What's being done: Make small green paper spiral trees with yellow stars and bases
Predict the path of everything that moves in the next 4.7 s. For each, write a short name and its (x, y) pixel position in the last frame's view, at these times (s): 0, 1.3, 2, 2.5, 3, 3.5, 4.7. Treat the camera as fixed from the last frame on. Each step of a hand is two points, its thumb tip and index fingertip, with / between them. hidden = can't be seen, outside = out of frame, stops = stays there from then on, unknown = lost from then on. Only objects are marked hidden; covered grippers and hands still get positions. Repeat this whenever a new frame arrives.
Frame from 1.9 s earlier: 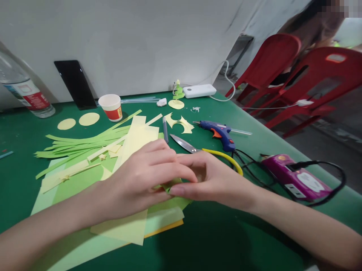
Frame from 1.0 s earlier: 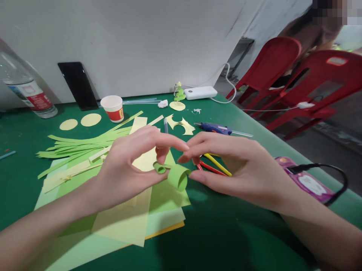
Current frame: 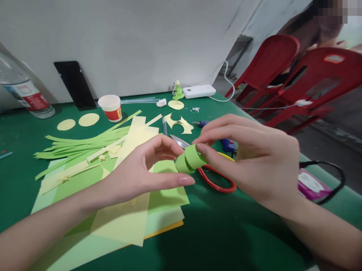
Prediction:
green paper spiral strip: (191, 159) (216, 138) (190, 154) (210, 150) (233, 152) (222, 161) (204, 150)
left hand: (192, 178)/(184, 159) (188, 172)/(190, 146) (175, 163)/(183, 151) (187, 169)/(186, 159) (160, 142)/(163, 139) (144, 127)/(145, 112) (181, 167)/(176, 160)
right hand: (196, 145)/(197, 154) (219, 122)/(223, 123) (194, 140)/(197, 145) (216, 129)/(223, 138) (223, 132)/(228, 141) (219, 142)/(220, 154) (215, 121)/(213, 129)

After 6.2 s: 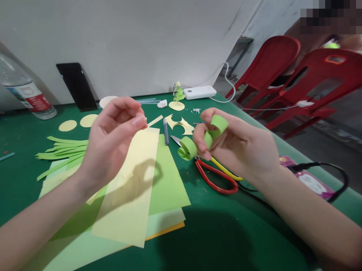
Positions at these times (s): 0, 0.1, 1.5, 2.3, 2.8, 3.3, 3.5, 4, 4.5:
green paper spiral strip: (203, 139) (205, 144) (195, 170) (226, 107) (194, 156) (177, 161) (176, 160) (186, 158) (192, 148)
left hand: (142, 120)/(141, 110) (153, 128)/(153, 121) (199, 205)/(215, 214) (191, 213)/(199, 226) (185, 159)/(187, 157) (177, 154)/(184, 167) (178, 153)/(184, 167) (185, 164)/(197, 166) (183, 157)/(191, 150)
right hand: (211, 117)/(214, 126) (211, 117)/(215, 128) (210, 103)/(211, 107) (237, 88)/(236, 89) (192, 138)/(191, 139) (196, 136)/(190, 134) (182, 156)/(181, 152) (189, 145)/(187, 147) (186, 142)/(184, 143)

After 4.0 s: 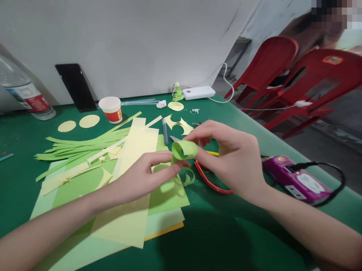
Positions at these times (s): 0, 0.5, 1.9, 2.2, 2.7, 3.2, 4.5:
green paper spiral strip: (184, 158) (191, 149) (179, 161) (186, 161) (175, 155) (178, 143) (170, 151)
left hand: (184, 165)/(195, 166) (181, 158)/(190, 151) (179, 156)/(182, 147) (174, 153)/(172, 149) (157, 140)/(152, 151) (163, 153)/(169, 144) (173, 159)/(174, 148)
right hand: (187, 146)/(185, 147) (185, 142)/(183, 143) (176, 159)/(174, 157) (179, 159)/(188, 161) (181, 161)/(191, 163) (185, 139)/(188, 141) (193, 137)/(185, 132)

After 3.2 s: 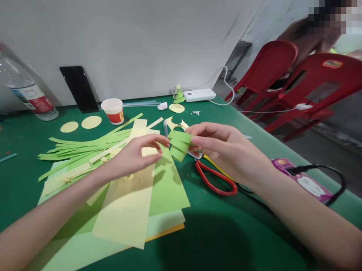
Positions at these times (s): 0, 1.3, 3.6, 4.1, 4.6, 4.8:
green paper spiral strip: (179, 145) (172, 152) (160, 168) stops
yellow paper stick with star: hidden hidden hidden hidden (90, 163) (162, 176)
left hand: (165, 155)/(171, 145) (175, 160)/(175, 149) (107, 186)/(110, 200) unknown
right hand: (187, 141)/(190, 143) (195, 139)/(187, 134) unknown

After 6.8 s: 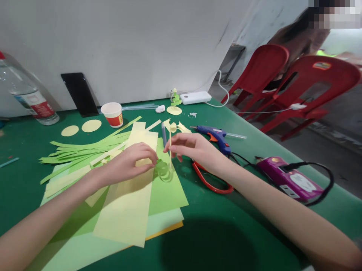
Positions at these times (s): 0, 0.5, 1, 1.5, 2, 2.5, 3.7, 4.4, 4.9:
green paper spiral strip: (163, 168) (160, 162) (159, 159) (160, 155) (162, 159) (172, 178) (165, 190) (168, 191) (173, 182)
yellow paper stick with star: (170, 143) (168, 160) (175, 149) (176, 152) (205, 131) (178, 149) (162, 163) (164, 168) (170, 158)
blue hot glue gun: (215, 135) (215, 135) (215, 135) (215, 135) (215, 135) (215, 135) (215, 135) (216, 135) (218, 127)
left hand: (154, 165)/(158, 168) (159, 156)/(159, 147) (159, 154)/(154, 135) (166, 158)/(164, 153) (164, 158)/(163, 160) (177, 183)/(178, 184) (170, 184)/(174, 185) (174, 185)/(178, 183) (178, 175)/(181, 173)
right hand: (167, 150)/(168, 150) (165, 166)/(167, 169) (170, 159)/(171, 161) (169, 161)/(167, 163) (191, 143)/(193, 144) (169, 165)/(175, 172) (158, 173)/(165, 176) (218, 146)/(222, 146) (218, 134)/(222, 133)

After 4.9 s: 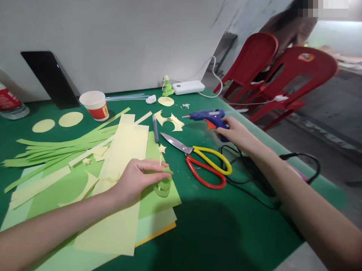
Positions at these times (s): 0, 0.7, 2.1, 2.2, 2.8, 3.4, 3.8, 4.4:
yellow paper stick with star: (161, 157) (158, 158) (162, 159) (162, 159) (162, 159) (160, 157) (159, 157) (155, 153)
blue hot glue gun: (212, 120) (210, 157) (204, 154) (205, 154) (203, 155) (214, 141) (221, 132) (199, 132)
right hand: (212, 128)/(215, 126) (197, 174)/(209, 164) (193, 170)/(207, 160) (194, 170)/(207, 159) (194, 171)/(206, 163) unknown

